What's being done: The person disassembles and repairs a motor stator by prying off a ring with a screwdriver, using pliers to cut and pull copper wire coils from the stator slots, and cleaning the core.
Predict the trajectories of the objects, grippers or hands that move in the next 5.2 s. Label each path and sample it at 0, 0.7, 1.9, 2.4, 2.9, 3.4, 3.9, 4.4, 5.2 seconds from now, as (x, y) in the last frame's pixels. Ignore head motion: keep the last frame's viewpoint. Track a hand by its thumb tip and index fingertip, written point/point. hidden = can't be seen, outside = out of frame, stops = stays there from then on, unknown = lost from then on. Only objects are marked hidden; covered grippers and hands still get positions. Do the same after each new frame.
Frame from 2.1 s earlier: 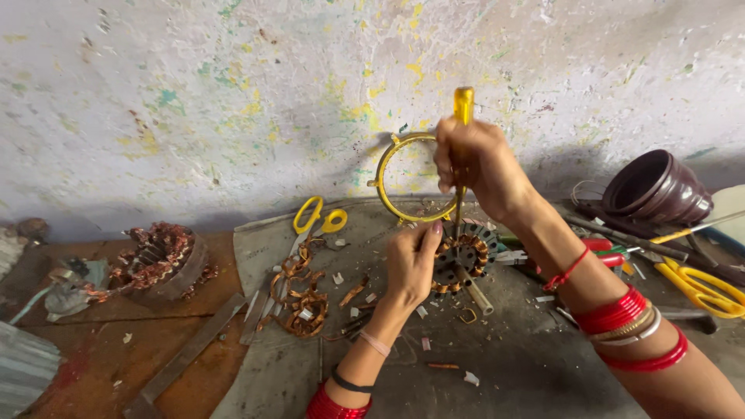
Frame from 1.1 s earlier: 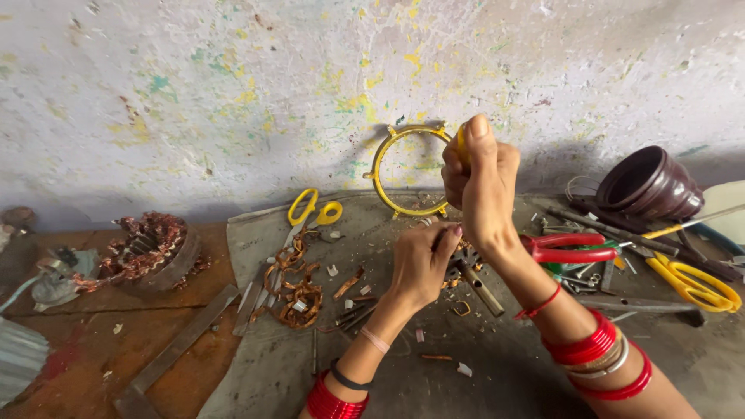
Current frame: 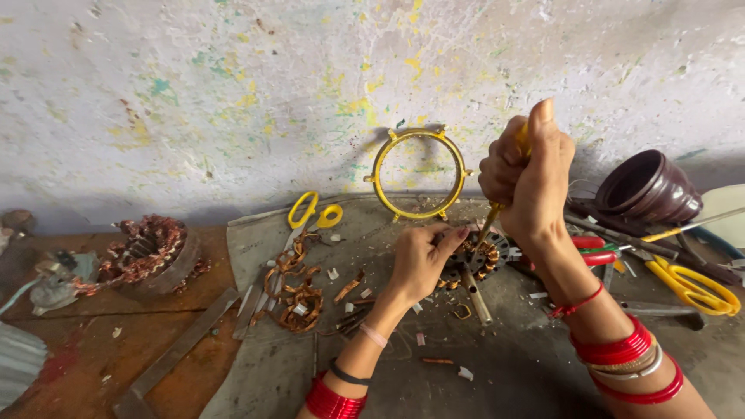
round motor stator with copper coils and shaft: (464, 256) (447, 252) (441, 256) (443, 254) (443, 252) (441, 251) (439, 248) (443, 251) (439, 257)
yellow-handled screwdriver: (503, 192) (530, 222) (498, 201) (518, 288) (515, 317) stops
red-handled pliers: (582, 250) (582, 250) (582, 250) (582, 250) (534, 248) (561, 247) (513, 208) (503, 225) (537, 186)
left hand: (464, 231)/(460, 243) (422, 209)/(415, 244) (427, 213)/(425, 239) (429, 215)/(427, 238) (419, 209)/(413, 238) (399, 219)/(411, 219) (392, 219)/(405, 220) (403, 221)/(415, 232) (477, 241)/(461, 230)
right hand: (548, 105)/(522, 161) (572, 197)/(550, 235) (506, 158)/(511, 200) (513, 328)/(534, 322) (535, 274)/(532, 225) (573, 256)/(565, 240) (518, 223)/(525, 226) (508, 241)/(510, 210) (517, 211)/(519, 203)

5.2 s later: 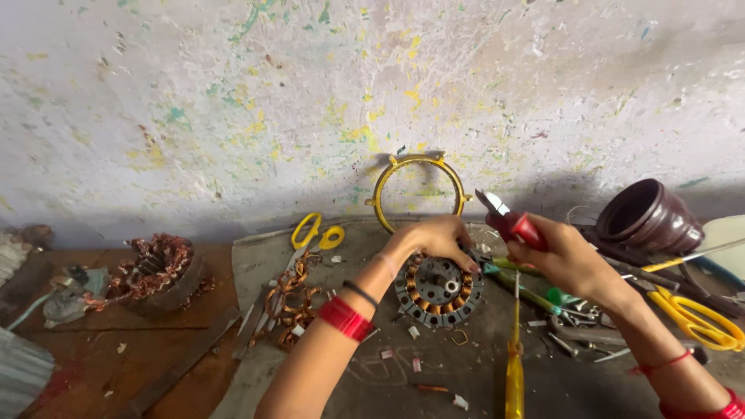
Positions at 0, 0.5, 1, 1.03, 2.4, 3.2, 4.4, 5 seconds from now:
round motor stator with copper coils and shaft: (439, 287) (429, 276) (416, 266) stops
red-handled pliers: (519, 227) (519, 271) (496, 288) (494, 287) (486, 289) (483, 300) (493, 298) (489, 292)
left hand: (475, 273)/(461, 261) (396, 245)/(395, 250) (380, 276)/(388, 281) (379, 277)/(388, 281) (385, 282)/(392, 281) (386, 277)/(393, 277) (385, 281)/(384, 272) (386, 285)/(383, 278)
right hand: (512, 246)/(516, 237) (509, 287)/(516, 290) (526, 319)/(503, 257) (525, 320)/(502, 256) (518, 311)/(508, 266) (499, 319)/(501, 296) (514, 323)/(491, 298) (513, 316)/(507, 293)

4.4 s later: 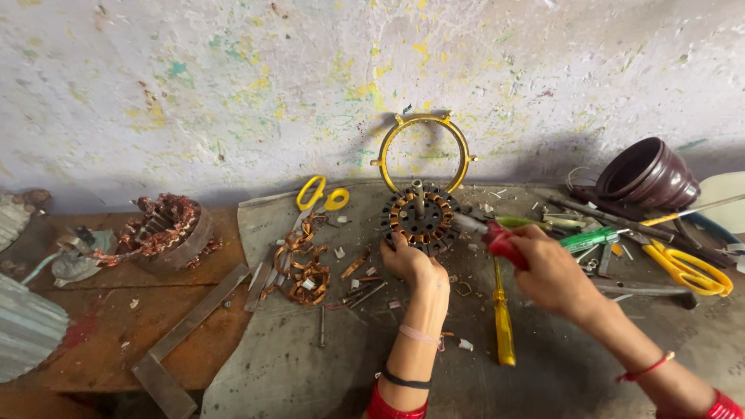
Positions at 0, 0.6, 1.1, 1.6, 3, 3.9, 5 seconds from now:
red-handled pliers: (503, 241) (501, 235) (495, 234) (492, 233) (501, 234) (494, 236) (489, 232)
right hand: (520, 267)/(498, 244) (520, 259)/(515, 238) (516, 259)/(512, 239) (518, 249)/(512, 231) (529, 258)/(522, 243) (519, 250)/(517, 244) (508, 244)/(509, 233)

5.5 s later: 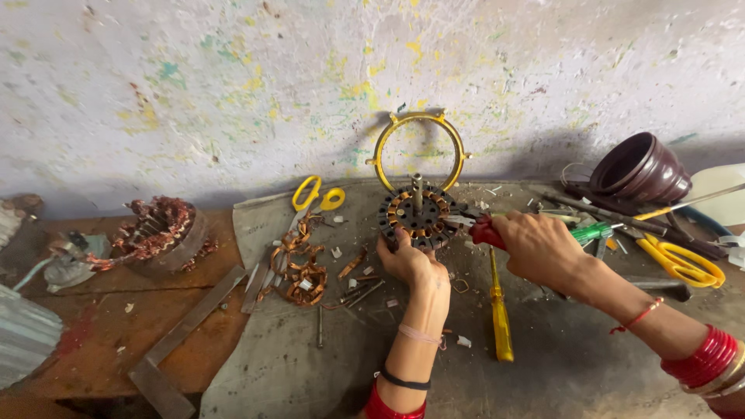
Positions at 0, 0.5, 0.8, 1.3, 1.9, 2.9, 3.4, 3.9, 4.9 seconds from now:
round motor stator with copper coils and shaft: (418, 216) (413, 215) (410, 214) (409, 213) (417, 208) (412, 222) (422, 224) (432, 223) (420, 226)
red-handled pliers: (491, 232) (502, 229) (528, 253) (526, 253) (528, 253) (475, 187) (492, 194) (497, 196) (479, 194)
left hand: (397, 231)/(385, 229) (392, 231)/(384, 231) (390, 233)/(384, 236) (401, 231)/(398, 236) (440, 235)/(390, 172) (390, 197)/(400, 193) (420, 225)/(425, 209) (435, 249)/(435, 212) (423, 254)/(407, 176)
right hand: (516, 249)/(506, 228) (524, 250)/(502, 226) (541, 255)/(529, 252) (532, 301)/(529, 235) (543, 276)/(553, 261) (498, 201)/(477, 156) (497, 213)/(492, 165) (505, 213)/(500, 167) (492, 186)/(477, 175)

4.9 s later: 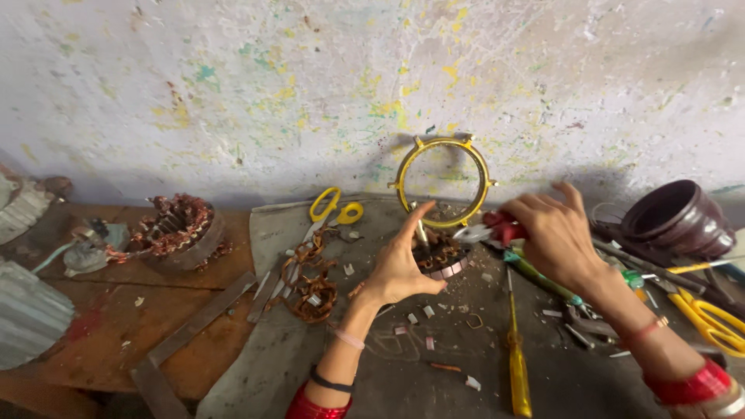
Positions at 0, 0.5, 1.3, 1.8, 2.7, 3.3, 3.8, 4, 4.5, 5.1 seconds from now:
round motor stator with copper coils and shaft: (439, 256) (436, 259) (406, 230) (428, 249) (435, 247) (436, 248) (437, 249) (440, 250) (440, 255) (446, 255)
red-handled pliers: (504, 228) (485, 236) (508, 215) (503, 227) (503, 222) (500, 223) (498, 229) (497, 230) (508, 226) (522, 208)
left hand: (440, 286)/(430, 203) (441, 291)/(429, 203) (415, 246)/(409, 217) (417, 242)/(415, 234) (434, 254)/(435, 228) (442, 253)/(439, 226) (448, 254)/(449, 239) (445, 250)/(446, 236) (444, 253)/(447, 235) (444, 252)/(448, 244)
right hand: (519, 222)/(503, 208) (494, 227)/(474, 214) (519, 221)/(510, 197) (509, 240)/(505, 200) (504, 234)/(506, 181) (505, 231)/(504, 178) (508, 220)/(499, 200) (507, 224)/(504, 203) (510, 222)/(514, 212) (514, 212)/(510, 173)

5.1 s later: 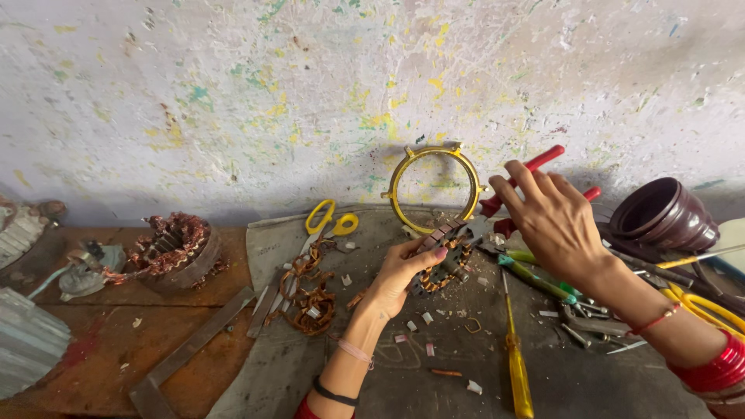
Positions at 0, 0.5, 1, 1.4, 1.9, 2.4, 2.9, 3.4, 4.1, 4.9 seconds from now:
round motor stator with copper coils and shaft: (442, 258) (444, 257) (442, 256) (452, 253) (457, 251) (455, 250) stops
red-handled pliers: (512, 209) (496, 199) (508, 204) (513, 199) (520, 210) (519, 214) (519, 204) (507, 195) (508, 198) (514, 197)
left hand: (441, 255)/(444, 248) (442, 252)/(446, 245) (438, 242)/(443, 244) (441, 239)/(448, 240) (447, 235)/(444, 253) (448, 239)/(431, 264) (444, 233)/(431, 254) (445, 233)/(440, 238) (435, 227)/(432, 249) (440, 229)/(431, 252)
right hand: (505, 214)/(500, 176) (507, 204)/(474, 168) (504, 206)/(482, 180) (502, 195)/(498, 182) (513, 203)/(515, 192) (509, 210)/(513, 197) (517, 203)/(522, 194) (521, 189)/(511, 164) (515, 191)/(514, 179) (522, 205)/(514, 171)

